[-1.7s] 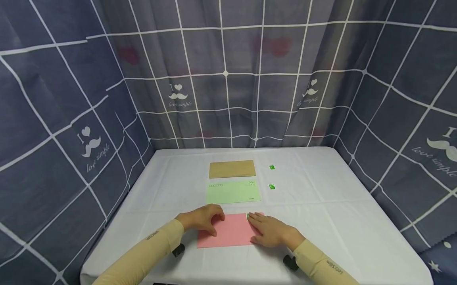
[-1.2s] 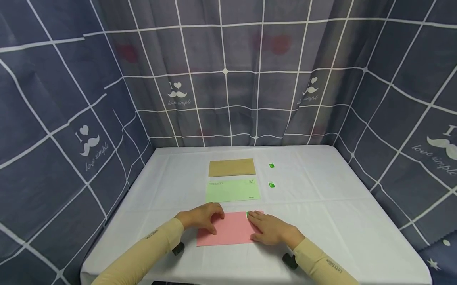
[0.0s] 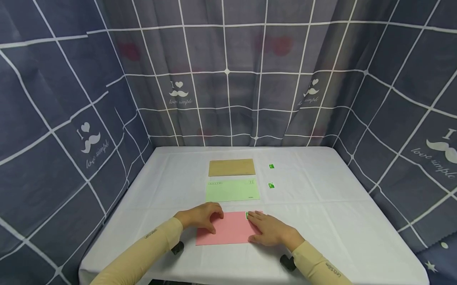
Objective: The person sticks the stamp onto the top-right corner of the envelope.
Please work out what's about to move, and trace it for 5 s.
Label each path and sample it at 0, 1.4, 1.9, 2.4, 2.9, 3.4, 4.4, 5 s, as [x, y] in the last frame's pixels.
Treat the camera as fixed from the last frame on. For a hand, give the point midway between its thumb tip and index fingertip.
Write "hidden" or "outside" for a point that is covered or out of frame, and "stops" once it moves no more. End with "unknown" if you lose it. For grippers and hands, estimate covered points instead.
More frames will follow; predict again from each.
left hand: [217, 229] [218, 229] [219, 224] [223, 217] [222, 209] [220, 204] [220, 194] [220, 195]
right hand: [247, 229] [254, 217] [257, 214] [260, 212] [266, 211] [268, 213] [274, 213] [276, 213]

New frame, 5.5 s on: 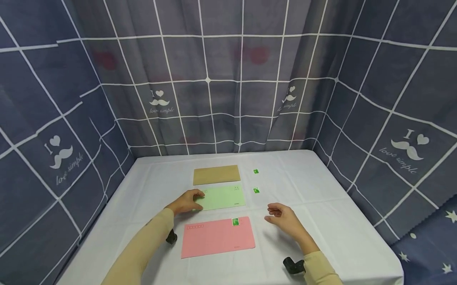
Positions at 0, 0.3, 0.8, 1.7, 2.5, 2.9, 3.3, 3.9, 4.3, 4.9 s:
left hand: [201, 205] [200, 205] [200, 207] [201, 209] [201, 210] stops
right hand: [266, 214] [268, 214] [272, 204] [273, 197] [272, 198] [268, 196] [263, 194] [257, 191] stops

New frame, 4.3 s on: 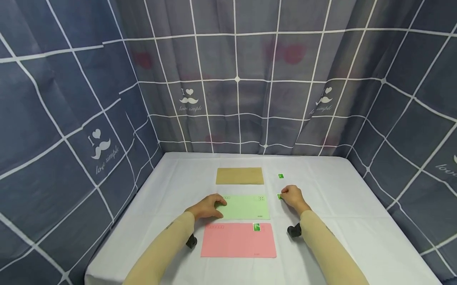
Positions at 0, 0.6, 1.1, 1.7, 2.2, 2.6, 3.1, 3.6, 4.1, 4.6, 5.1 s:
green postage stamp: [280, 196] [280, 196] [280, 197] [279, 197] [279, 196] [276, 196] [273, 195] [268, 196] [264, 197] [262, 198] [259, 198]
right hand: [281, 196] [281, 197] [281, 198] [281, 197] [280, 195] [278, 194] [274, 194] [270, 195] [265, 195] [263, 196] [261, 196]

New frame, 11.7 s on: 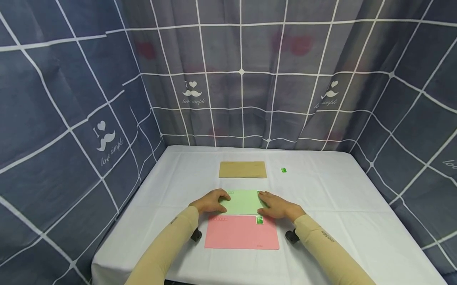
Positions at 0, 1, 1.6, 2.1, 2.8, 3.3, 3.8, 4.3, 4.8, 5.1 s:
left hand: [227, 208] [227, 208] [227, 208] [229, 204] [229, 179] [227, 173] [233, 171] stops

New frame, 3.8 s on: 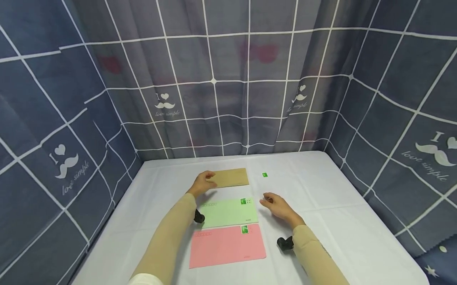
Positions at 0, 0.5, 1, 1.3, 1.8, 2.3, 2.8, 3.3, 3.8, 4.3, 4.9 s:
brown paper envelope: [225, 178] [224, 179] [225, 179] [225, 179] [225, 179] [225, 180] [226, 182] [226, 184] [227, 186] stops
left hand: [213, 181] [213, 180] [211, 182] [212, 182] [212, 185] [212, 186] [212, 189] [212, 191] [213, 193] [213, 194] [213, 197]
right hand: [261, 199] [265, 203] [268, 205] stops

